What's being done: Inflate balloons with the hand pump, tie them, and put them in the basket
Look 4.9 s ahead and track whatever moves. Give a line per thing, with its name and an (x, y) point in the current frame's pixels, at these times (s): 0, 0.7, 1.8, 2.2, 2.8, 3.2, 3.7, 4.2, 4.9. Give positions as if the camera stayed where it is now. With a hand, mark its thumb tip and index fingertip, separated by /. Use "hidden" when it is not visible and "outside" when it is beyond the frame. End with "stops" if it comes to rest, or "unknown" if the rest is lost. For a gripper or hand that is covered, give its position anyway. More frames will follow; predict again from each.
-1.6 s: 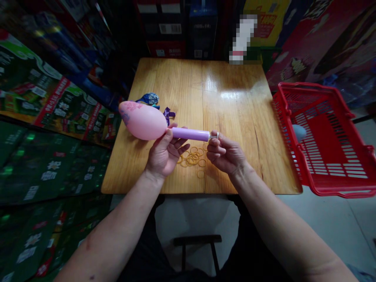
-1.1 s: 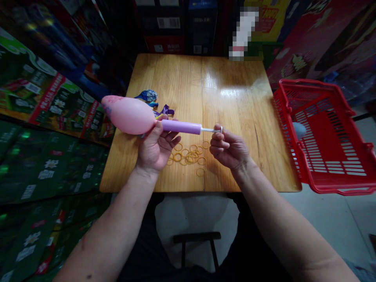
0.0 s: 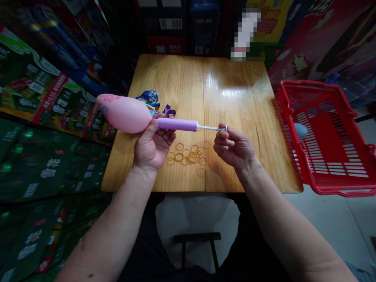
pink patterned balloon: (125, 114) (128, 113) (137, 115) (136, 115) (134, 111) (112, 111) (115, 110) (136, 112) (171, 123)
purple hand pump: (177, 125) (180, 127) (186, 131) (185, 131) (185, 133) (198, 128) (188, 139) (183, 137) hidden
left hand: (159, 120)/(165, 117) (160, 121)/(165, 117) (165, 123)/(170, 120) (166, 123)/(170, 120) (163, 121)/(165, 119) (140, 113)/(145, 113) (145, 113)/(149, 114) (161, 121)/(164, 122) (193, 135)/(193, 134)
right hand: (219, 128)/(220, 127) (216, 130)/(216, 129) (210, 133)/(209, 132) (212, 132)/(209, 131) (201, 135)/(200, 141) (213, 129)/(212, 138) (201, 142)/(197, 134) (197, 135)/(196, 130) (189, 138)/(190, 142)

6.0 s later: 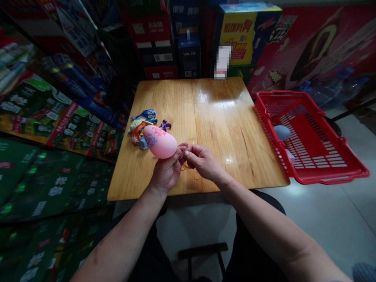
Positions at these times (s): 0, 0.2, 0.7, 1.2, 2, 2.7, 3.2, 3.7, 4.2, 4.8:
pink patterned balloon: (160, 143) (154, 177) (168, 276) outside outside outside outside outside outside outside
yellow rubber band: (198, 176) (198, 176) (198, 176) (198, 176) (199, 182) (182, 216) (186, 236) (178, 239) (185, 245) hidden
left hand: (181, 151)/(183, 149) (179, 182)/(180, 176) outside outside outside outside/(172, 260) outside outside/(165, 267) outside outside
right hand: (182, 152)/(187, 161) (179, 184)/(185, 193) (192, 278)/outside outside (200, 199)/(198, 195) (175, 257)/(188, 252) outside outside outside outside

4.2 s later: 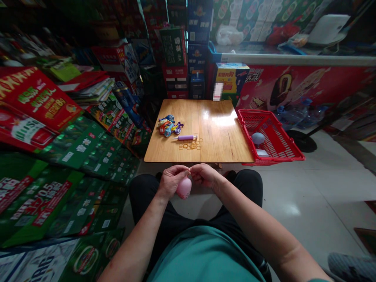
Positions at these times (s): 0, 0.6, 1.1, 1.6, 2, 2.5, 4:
pink patterned balloon: (184, 187) (181, 190) (179, 193) (179, 191) (179, 187) (181, 187) (180, 193)
left hand: (189, 171)/(189, 169) (188, 173)/(186, 172) (188, 177)/(188, 177) (186, 175)/(186, 173) (181, 169)/(180, 166) (188, 174)/(190, 173) (188, 177)/(185, 176)
right hand: (191, 173)/(194, 173) (187, 172)/(189, 172) (186, 175)/(188, 175) (181, 174)/(184, 175) (187, 178)/(191, 179) (186, 174)/(190, 175) (187, 173)/(189, 176)

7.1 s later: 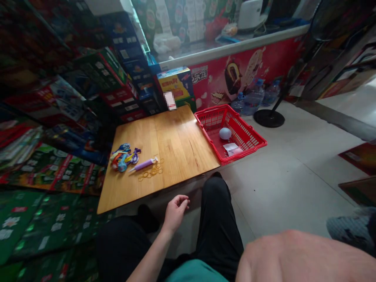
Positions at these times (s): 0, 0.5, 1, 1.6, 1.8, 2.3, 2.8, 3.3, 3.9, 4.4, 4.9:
purple hand pump: (143, 164) (143, 164) (143, 164) (143, 164) (142, 165) (152, 146) (156, 147) (157, 146) (160, 145) (161, 144) (152, 150)
light blue balloon: hidden hidden hidden (120, 157) (119, 159) (127, 160) (140, 160) (142, 158) (140, 158) (144, 158) (140, 157)
left hand: (190, 199)/(189, 199) (164, 221)/(165, 219) (124, 171)/(126, 170) (122, 156)/(120, 156) (121, 158)/(122, 158) (126, 155)/(128, 157) (143, 156)/(146, 158) (143, 156)/(145, 159) (143, 156)/(144, 160) (141, 158)/(142, 159) (145, 155)/(149, 157)

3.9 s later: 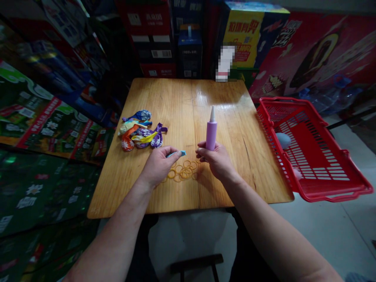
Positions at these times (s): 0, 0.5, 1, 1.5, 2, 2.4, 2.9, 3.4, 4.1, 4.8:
purple hand pump: (211, 137) (212, 136) (198, 144) (196, 143) (190, 156) (190, 155) (189, 155) (187, 154) stops
light blue balloon: (179, 154) (184, 153) (178, 151) (168, 142) (153, 136) (153, 136) (157, 137) (156, 138) stops
left hand: (185, 152)/(183, 157) (178, 152)/(178, 153) (190, 152)/(191, 154) (175, 143)/(173, 142) (161, 138)/(156, 137) (163, 138)/(158, 138) (167, 141)/(162, 140) (167, 141)/(163, 141) (167, 141)/(163, 141) (168, 145)/(164, 144)
right hand: (196, 150)/(199, 146) (198, 148)/(202, 148) (184, 156)/(190, 157) (190, 150)/(195, 152) (193, 161)/(193, 161) (193, 162)/(193, 161) (191, 160)/(192, 163) (190, 161)/(193, 159) (191, 158)/(190, 158) (193, 160)/(192, 154)

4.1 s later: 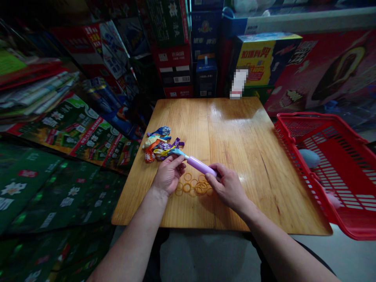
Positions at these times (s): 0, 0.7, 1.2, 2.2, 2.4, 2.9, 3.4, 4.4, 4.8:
purple hand pump: (201, 168) (202, 166) (203, 167) (198, 161) (194, 159) (198, 157) (199, 160) (192, 155) (197, 160)
light blue balloon: (175, 152) (175, 155) (175, 155) (171, 153) (167, 152) (158, 152) (160, 156) (153, 152) (158, 153)
left hand: (186, 156)/(182, 156) (186, 160)/(183, 159) (187, 164)/(185, 163) (182, 156)/(182, 151) (177, 153)/(177, 150) (184, 157)/(182, 152) (184, 158)/(182, 153) (176, 151)/(176, 147) (181, 155)/(182, 151)
right hand: (208, 174)/(207, 173) (209, 176)/(208, 170) (210, 175)/(209, 168) (208, 168)/(210, 162) (218, 161)/(216, 162) (220, 160)/(217, 162) (223, 159)/(220, 160) (227, 156)/(225, 157) (217, 162)/(216, 161)

